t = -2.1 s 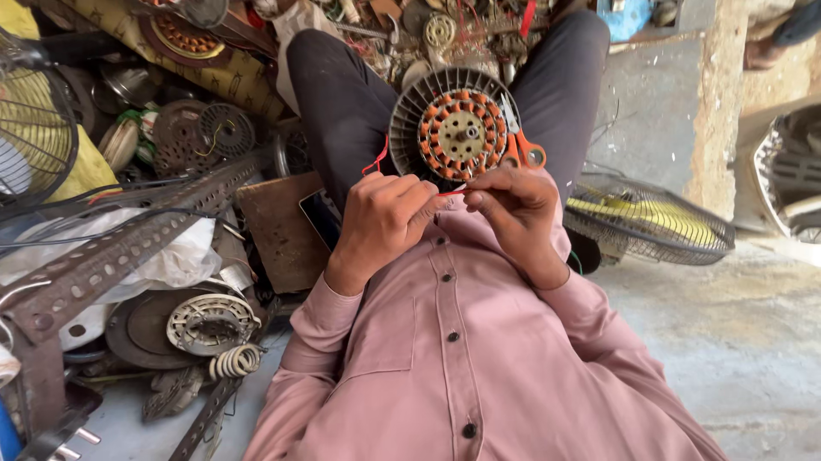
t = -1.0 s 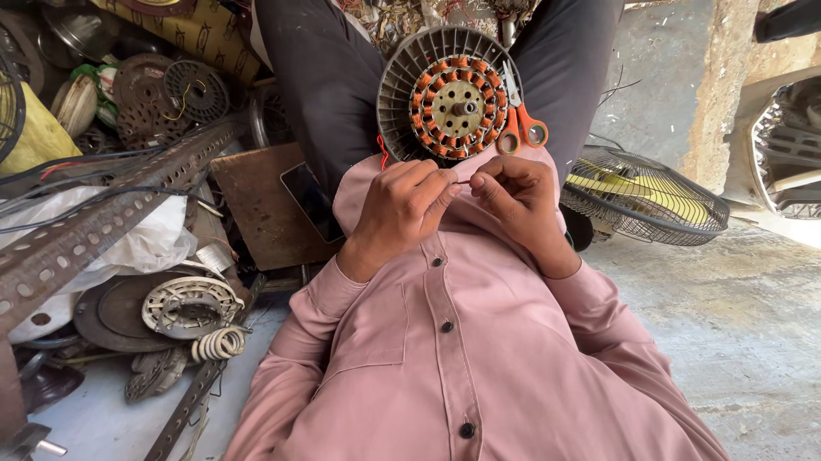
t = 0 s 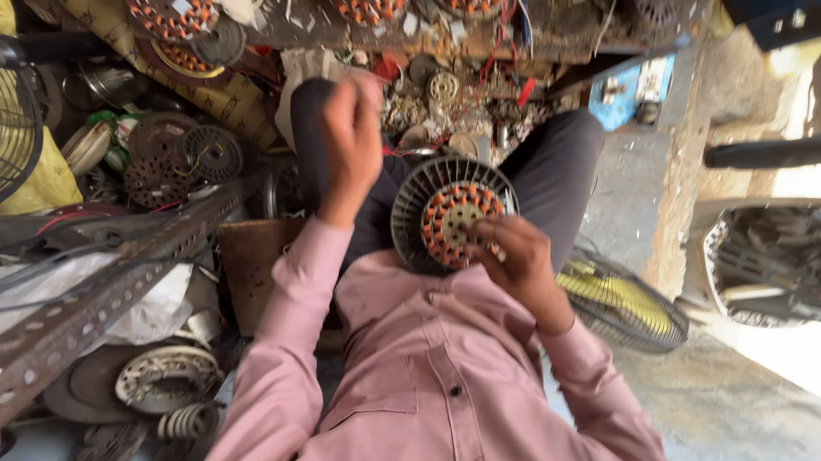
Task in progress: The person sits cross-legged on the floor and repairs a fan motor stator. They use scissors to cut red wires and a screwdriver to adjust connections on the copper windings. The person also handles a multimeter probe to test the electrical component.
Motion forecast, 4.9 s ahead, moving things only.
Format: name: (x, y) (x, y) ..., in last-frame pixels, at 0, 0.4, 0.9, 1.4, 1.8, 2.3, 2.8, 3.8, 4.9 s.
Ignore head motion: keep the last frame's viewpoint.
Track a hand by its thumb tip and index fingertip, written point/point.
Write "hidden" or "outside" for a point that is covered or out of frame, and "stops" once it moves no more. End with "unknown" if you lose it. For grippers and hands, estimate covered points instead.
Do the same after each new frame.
copper-wound stator with brass-coloured core: (462, 225) (485, 188) outside outside outside outside outside outside outside
copper-wound stator with grey core: (372, 8) (372, 8) (366, 20) (450, 179) (454, 213) (457, 206) (465, 220) (476, 240) (480, 262)
red twisted wire: (395, 67) outside (378, 59) (472, 190) (488, 235) (501, 234) (409, 227) hidden hidden
left hand: (369, 85)/(377, 98) outside (360, 8)/outside (450, 195)/(448, 215) (468, 224)/(474, 220) (478, 232)/(479, 236) (479, 226)/(477, 232) (481, 238)/(469, 238) (508, 225)/(478, 225)
right hand: (466, 244)/(471, 225) (511, 176)/(518, 165) unknown

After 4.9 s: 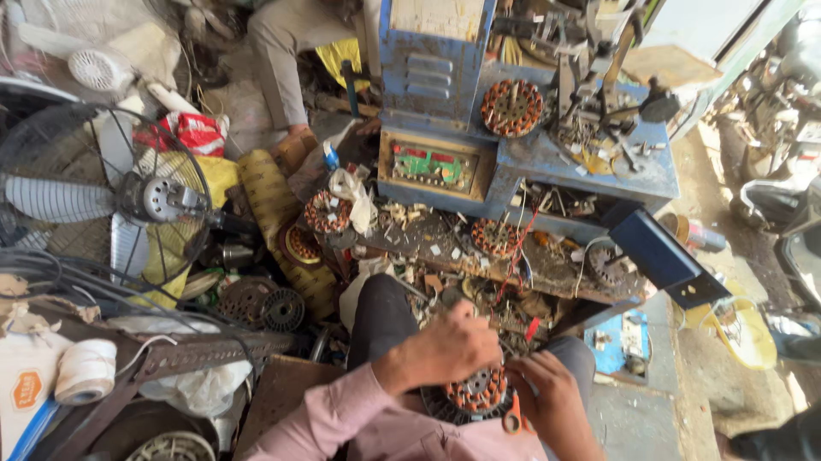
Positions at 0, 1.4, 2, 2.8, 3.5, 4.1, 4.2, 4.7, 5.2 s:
copper-wound stator with grey core: (476, 383) (494, 364) (494, 364) (494, 364) (494, 364) (494, 364) (494, 364) (494, 364) (496, 350)
red twisted wire: hidden (520, 323) (529, 322) (516, 327) (488, 336) (493, 347) (501, 345) (487, 331) (474, 332)
left hand: (500, 362)/(478, 360) (495, 360)/(493, 355) (494, 348)/(495, 345) (484, 343)/(493, 339) (491, 345)/(488, 343) (501, 356)/(497, 345) (504, 352)/(497, 346) (492, 359)/(486, 341) (500, 359)/(501, 353)
right hand: (510, 377)/(511, 367) (513, 349)/(513, 343) (521, 335)/(526, 330) (507, 349)/(513, 343) (498, 352)/(501, 344) (499, 353)/(501, 343) (507, 355)/(506, 341) (549, 353)/(552, 345) unknown

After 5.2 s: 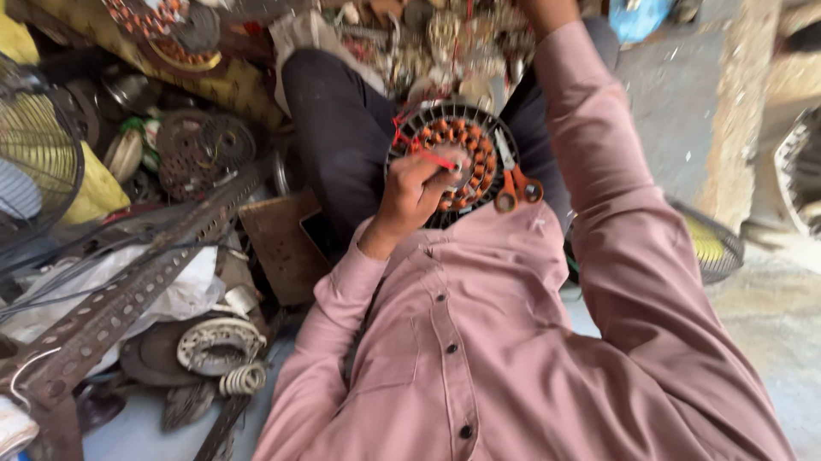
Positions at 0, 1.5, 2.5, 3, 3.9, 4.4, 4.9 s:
copper-wound stator with grey core: (452, 164) (498, 124) (485, 138) (474, 143) (489, 143) (486, 133) (483, 135)
red twisted wire: (417, 147) (469, 77) (460, 79) (445, 82) (455, 96) (452, 84) (448, 87)
blue-handled screwdriver: hidden (545, 164) (552, 154) (547, 149) (542, 172) (515, 187) (515, 192)
left hand: (460, 172)/(462, 159) (474, 150)/(464, 146) (503, 188)/(486, 175) (486, 184)/(484, 181) (485, 169)/(478, 158) (475, 152)/(464, 146) (473, 153)/(462, 147)

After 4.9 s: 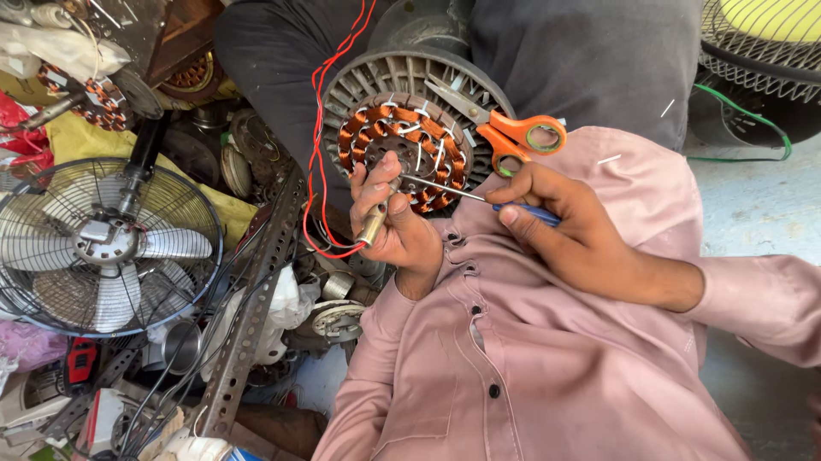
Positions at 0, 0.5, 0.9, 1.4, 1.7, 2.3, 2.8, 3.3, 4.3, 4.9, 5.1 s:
blue-handled screwdriver: (493, 202) (498, 189) (483, 188) (479, 205) (486, 203) (485, 208) (487, 174) (487, 203) (491, 203) (488, 209) (491, 213)
right hand: (504, 212)/(501, 207) (515, 202)/(513, 198) (511, 208)/(510, 199) (502, 232)/(497, 220) (500, 217)/(498, 209) (496, 226)/(505, 224) (504, 186)/(504, 187) (498, 216)/(511, 219) (502, 218)/(510, 220) (497, 228)/(505, 227) (494, 236)/(505, 234)

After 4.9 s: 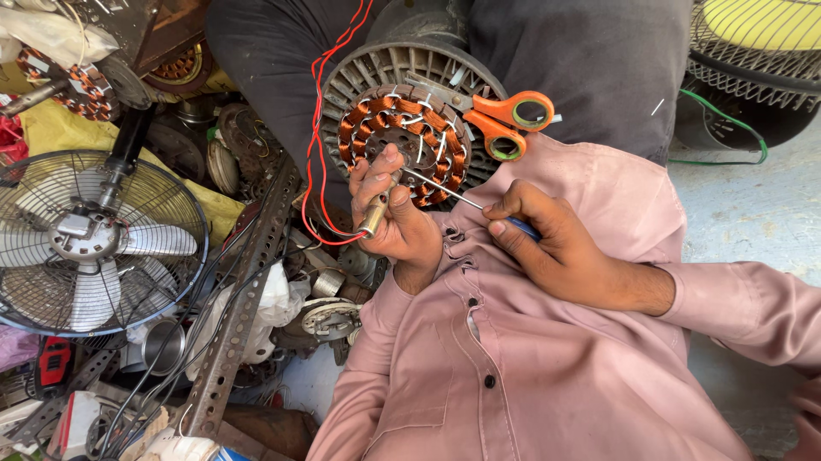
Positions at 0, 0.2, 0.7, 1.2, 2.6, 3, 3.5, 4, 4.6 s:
copper-wound stator with grey core: (403, 145) (406, 144) (410, 157) (412, 178) (430, 198) (432, 214) (394, 153) (379, 159) (374, 152)
red twisted wire: (316, 131) (319, 130) (326, 139) (342, 162) (333, 253) (315, 240) (291, 223) (267, 205) (285, 181)
blue-handled screwdriver: (485, 210) (488, 214) (497, 211) (445, 192) (479, 109) (461, 110) (457, 115) (453, 120) hidden
left hand: (397, 184)/(389, 178) (399, 184)/(391, 176) (411, 189)/(406, 183) (411, 235)/(389, 210) (351, 252)/(348, 240) (352, 247)/(355, 234) (337, 238)/(342, 237) (345, 234)/(345, 230) (373, 212)/(367, 205)
right hand: (494, 228)/(501, 228) (490, 236)/(501, 235) (515, 239)/(507, 215) (446, 214)/(442, 188) (471, 135)/(472, 106) (441, 134)/(451, 107) (448, 124)/(441, 94) (437, 142)/(444, 118) (437, 143)/(434, 126)

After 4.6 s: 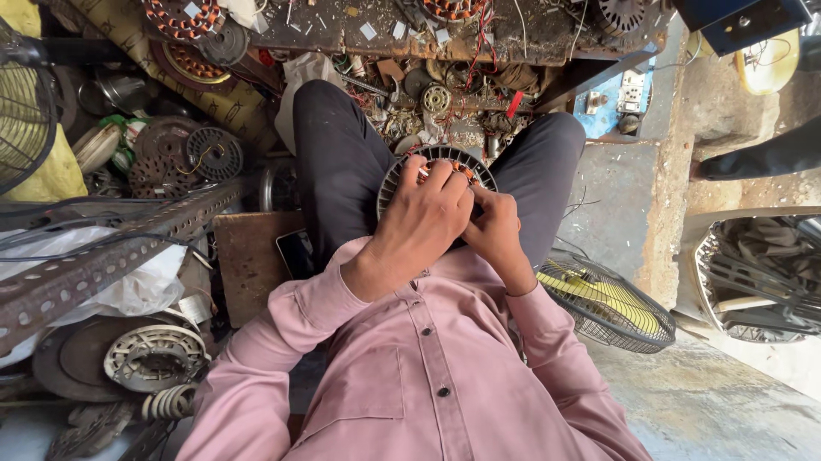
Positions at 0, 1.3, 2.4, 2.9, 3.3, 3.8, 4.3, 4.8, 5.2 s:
copper-wound stator with grey core: (446, 186) (447, 189) (443, 196) (434, 197) (440, 186) (455, 185) (445, 199) (446, 187) (444, 189)
red twisted wire: (410, 156) (406, 153) (393, 162) (413, 181) (419, 172) (453, 188) (436, 193) (439, 185) (443, 184)
left hand: (457, 204)/(456, 198) (448, 190)/(460, 174) (445, 208)/(445, 209) (448, 217)/(432, 199) (450, 207)/(449, 191) (448, 194)/(454, 175) (432, 194)/(426, 187) (443, 211)/(454, 199) (451, 209)/(451, 200)
right hand: (456, 210)/(460, 201) (463, 213)/(460, 204) (478, 225)/(481, 221) (562, 53)/(564, 56) unknown

